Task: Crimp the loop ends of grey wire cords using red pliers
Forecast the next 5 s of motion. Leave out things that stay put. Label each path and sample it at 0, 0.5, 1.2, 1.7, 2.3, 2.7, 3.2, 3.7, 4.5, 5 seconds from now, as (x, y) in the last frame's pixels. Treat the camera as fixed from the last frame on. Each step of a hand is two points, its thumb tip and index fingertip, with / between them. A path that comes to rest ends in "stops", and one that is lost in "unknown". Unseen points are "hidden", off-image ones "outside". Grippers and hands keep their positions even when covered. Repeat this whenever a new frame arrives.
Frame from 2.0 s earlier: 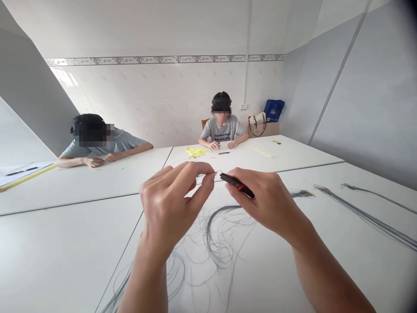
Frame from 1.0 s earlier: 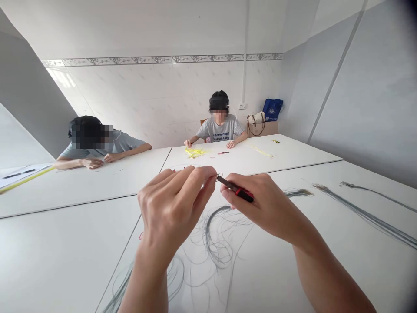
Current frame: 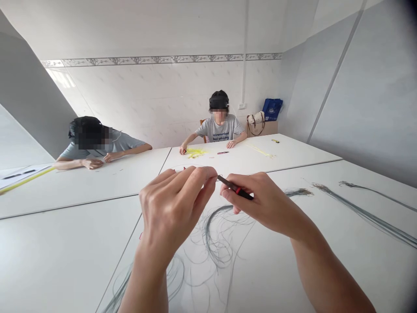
red and black pliers: (236, 189) (236, 189) (235, 188) (235, 187) (246, 178) (244, 180) (302, 137) (309, 181) (308, 187) (282, 177)
thin grey wire cord: (216, 177) (215, 177) (212, 173) (214, 177) (221, 180) (220, 181) (242, 163) (260, 196) hidden hidden
left hand: (209, 178)/(212, 183) (209, 177)/(211, 183) (201, 173)/(206, 177) (204, 178)/(208, 184) (212, 180)/(216, 187) (214, 182)/(219, 188) (200, 167)/(206, 181) (215, 201)/(212, 212) (187, 205)/(185, 201) (185, 192)/(188, 193)
right hand: (223, 191)/(237, 204) (223, 192)/(239, 204) (222, 192)/(234, 203) (224, 191)/(239, 199) (229, 176)/(231, 186) (230, 179)/(232, 189) (287, 138)/(285, 141) (308, 182)/(307, 185) (309, 190)/(308, 190) (276, 179)/(274, 178)

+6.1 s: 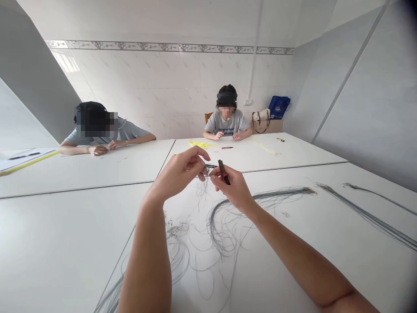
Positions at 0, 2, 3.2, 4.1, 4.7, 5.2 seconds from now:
red and black pliers: (223, 173) hidden (315, 155) (272, 161) (266, 167) (264, 172)
thin grey wire cord: (206, 180) (255, 169) (246, 151) (248, 168) (246, 169) (243, 164)
left hand: (203, 165)/(208, 164) (183, 181)/(186, 180) (205, 155)/(211, 156) (241, 164)/(241, 164) (238, 165)/(241, 171) (234, 162)/(236, 169)

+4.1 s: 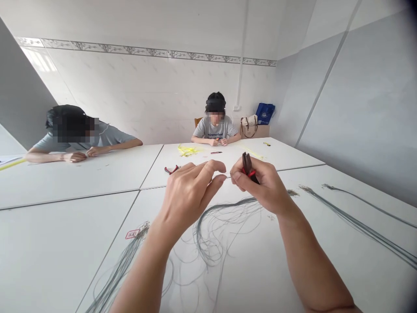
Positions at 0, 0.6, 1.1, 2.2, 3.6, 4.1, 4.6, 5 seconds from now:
red and black pliers: (250, 170) (245, 176) (243, 181) (233, 179) (248, 176) (254, 168) (299, 158) (297, 187)
thin grey wire cord: (227, 177) (225, 178) (221, 175) (218, 179) (221, 178) (225, 173) (244, 171) (254, 196)
left hand: (221, 174)/(222, 173) (217, 175)/(219, 181) (213, 172)/(214, 179) (214, 176)/(216, 180) (212, 179)/(219, 176) (209, 170)/(217, 175) (190, 178)/(193, 188) unknown
right hand: (233, 173)/(237, 182) (231, 177)/(237, 183) (238, 177)/(235, 183) (233, 174)/(237, 185) (227, 178)/(232, 186) (237, 168)/(241, 175) (290, 153)/(290, 156) (296, 189)/(296, 191)

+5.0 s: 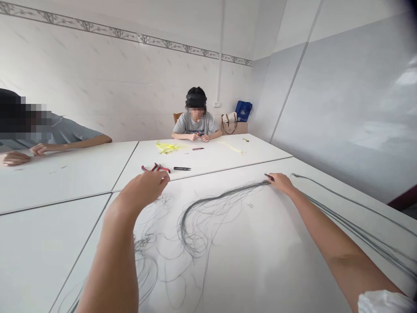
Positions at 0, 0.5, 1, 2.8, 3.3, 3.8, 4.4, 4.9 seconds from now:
red and black pliers: (270, 178) (263, 175) (212, 175) (216, 166) (244, 163) (280, 160) (257, 148) (236, 156)
thin grey wire cord: hidden hidden (160, 193) (172, 178) (212, 165) (214, 166) (215, 178) (175, 153)
right hand: (270, 180)/(270, 182) (260, 177)/(263, 179) (207, 176)/(212, 181) (203, 164)/(208, 166) unknown

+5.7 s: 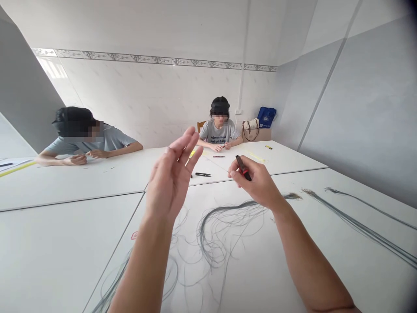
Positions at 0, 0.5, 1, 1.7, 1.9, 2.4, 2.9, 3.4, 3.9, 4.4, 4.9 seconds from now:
red and black pliers: (244, 169) (245, 168) (240, 176) (238, 174) (236, 177) (236, 177) (237, 177) (236, 178) (234, 179) (246, 173) (249, 175)
thin grey wire cord: (214, 163) (228, 171) (223, 171) (228, 176) (228, 176) (227, 177) (228, 176) (228, 177) (226, 177) (231, 176) (233, 177)
left hand: (176, 147)/(198, 146) (221, 173)/(224, 176) (217, 171)/(221, 176) (225, 174)/(226, 182) (225, 175)/(225, 182) (224, 176)/(224, 185) (223, 176)/(223, 184) (223, 176)/(224, 184) (220, 174)/(224, 181) (223, 175)/(224, 180) (225, 178)/(228, 181)
right hand: (230, 171)/(235, 176) (230, 170)/(235, 176) (233, 176)/(238, 181) (241, 173)/(242, 178) (239, 173)/(242, 180) (238, 174)/(242, 181) (237, 175)/(241, 180) (236, 177)/(241, 183) (234, 178)/(240, 183) (235, 173)/(235, 179) (235, 176)/(239, 182)

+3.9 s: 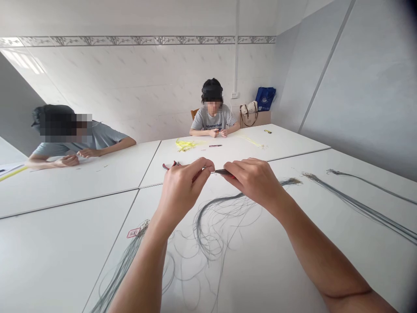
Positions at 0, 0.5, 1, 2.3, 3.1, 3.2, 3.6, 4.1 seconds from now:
red and black pliers: (224, 172) (237, 165) (239, 168) (295, 172) (283, 162) (271, 162) (232, 169) (211, 181)
thin grey wire cord: (214, 171) (219, 171) (221, 171) (249, 189) hidden hidden hidden hidden
thin grey wire cord: hidden hidden hidden hidden hidden hidden (176, 198) (186, 187)
left hand: (207, 169)/(211, 176) (209, 169)/(211, 176) (211, 174)/(215, 176) (198, 191)/(197, 198) (172, 198)/(169, 195) (173, 197)/(170, 193) (178, 191)/(175, 191) (189, 169)/(187, 172)
right hand: (224, 172)/(231, 177) (223, 167)/(224, 173) (222, 171)/(227, 176) (292, 173)/(294, 177) (278, 164)/(277, 165) (268, 164)/(265, 165) (226, 170)/(226, 174) (199, 184)/(205, 189)

